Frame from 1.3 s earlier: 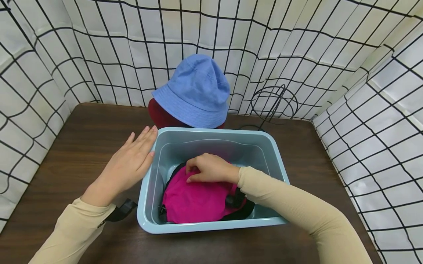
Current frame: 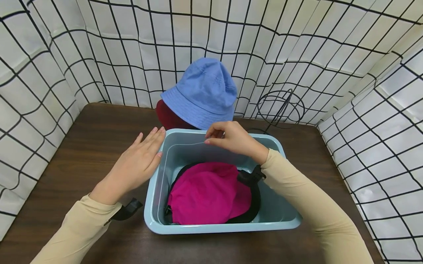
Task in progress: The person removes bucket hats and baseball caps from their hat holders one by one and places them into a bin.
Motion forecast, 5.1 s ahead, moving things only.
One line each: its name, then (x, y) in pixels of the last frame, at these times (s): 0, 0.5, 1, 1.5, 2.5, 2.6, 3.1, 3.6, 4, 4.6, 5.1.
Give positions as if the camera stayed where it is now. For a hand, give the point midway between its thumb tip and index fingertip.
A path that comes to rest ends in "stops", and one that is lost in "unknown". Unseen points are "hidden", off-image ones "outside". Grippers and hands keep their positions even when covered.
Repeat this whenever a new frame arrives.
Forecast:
light blue bucket hat: (202, 95) (202, 95) (202, 95) (202, 95) (202, 95) (201, 94) (202, 95) (204, 95) (206, 90) (218, 82) (217, 89)
right hand: (199, 141) (203, 128) (211, 112) (215, 102) (214, 76) (213, 74) (211, 78) (212, 74) (215, 65) (231, 57) (219, 60)

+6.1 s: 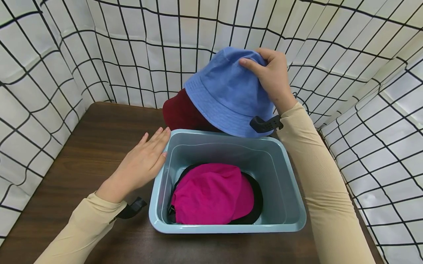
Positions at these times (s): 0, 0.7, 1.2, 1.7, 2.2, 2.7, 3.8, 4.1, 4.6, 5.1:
light blue bucket hat: (232, 92) (237, 95) (241, 98) (245, 105) (244, 118) (238, 143) (220, 175) (221, 175) (229, 199) (216, 175)
right hand: (234, 63) (242, 64) (246, 65) (257, 69) (264, 80) (257, 102) (216, 139) (220, 139) (232, 150) (219, 146)

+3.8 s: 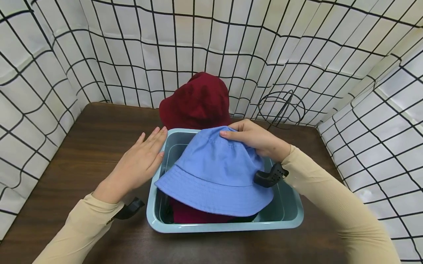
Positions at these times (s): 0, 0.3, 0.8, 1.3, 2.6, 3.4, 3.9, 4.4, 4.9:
light blue bucket hat: (217, 174) (218, 174) (226, 198) (213, 174) (209, 185) (211, 182) stops
right hand: (213, 138) (217, 138) (228, 149) (216, 145) (207, 164) (212, 158) (209, 166) (205, 173) (205, 173)

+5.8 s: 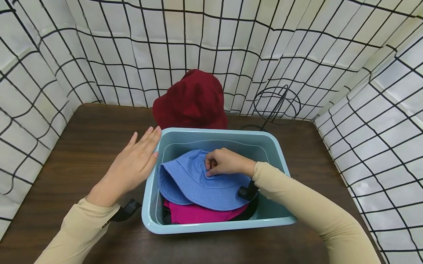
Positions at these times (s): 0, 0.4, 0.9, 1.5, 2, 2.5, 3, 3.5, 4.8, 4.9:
right hand: (201, 172) (200, 173) (200, 172) (200, 172) (201, 157) (203, 121) (206, 97) (201, 84) (195, 83) (196, 82)

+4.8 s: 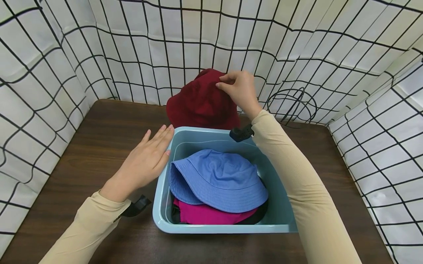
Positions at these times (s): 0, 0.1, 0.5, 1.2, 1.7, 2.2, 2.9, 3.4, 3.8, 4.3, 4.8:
dark red bucket hat: (204, 101) (205, 101) (205, 101) (209, 98) (214, 92) (223, 93) (231, 85) (226, 89) (228, 95) (227, 92) (229, 89)
right hand: (210, 82) (211, 82) (211, 79) (215, 65) (225, 54) (237, 61) (244, 48) (237, 52) (227, 65) (234, 63) (238, 58)

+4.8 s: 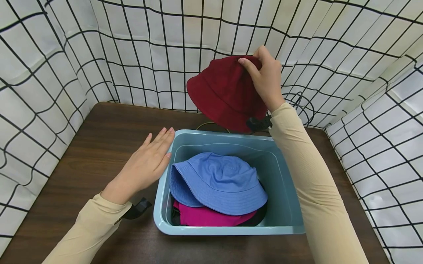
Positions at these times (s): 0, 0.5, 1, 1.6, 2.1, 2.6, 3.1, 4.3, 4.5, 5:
dark red bucket hat: (229, 93) (232, 94) (237, 98) (247, 123) (242, 156) (240, 193) (227, 187) (218, 183) stops
right hand: (238, 63) (241, 62) (251, 62) (263, 81) (249, 110) (240, 137) (217, 148) (206, 149) (205, 151) (207, 148)

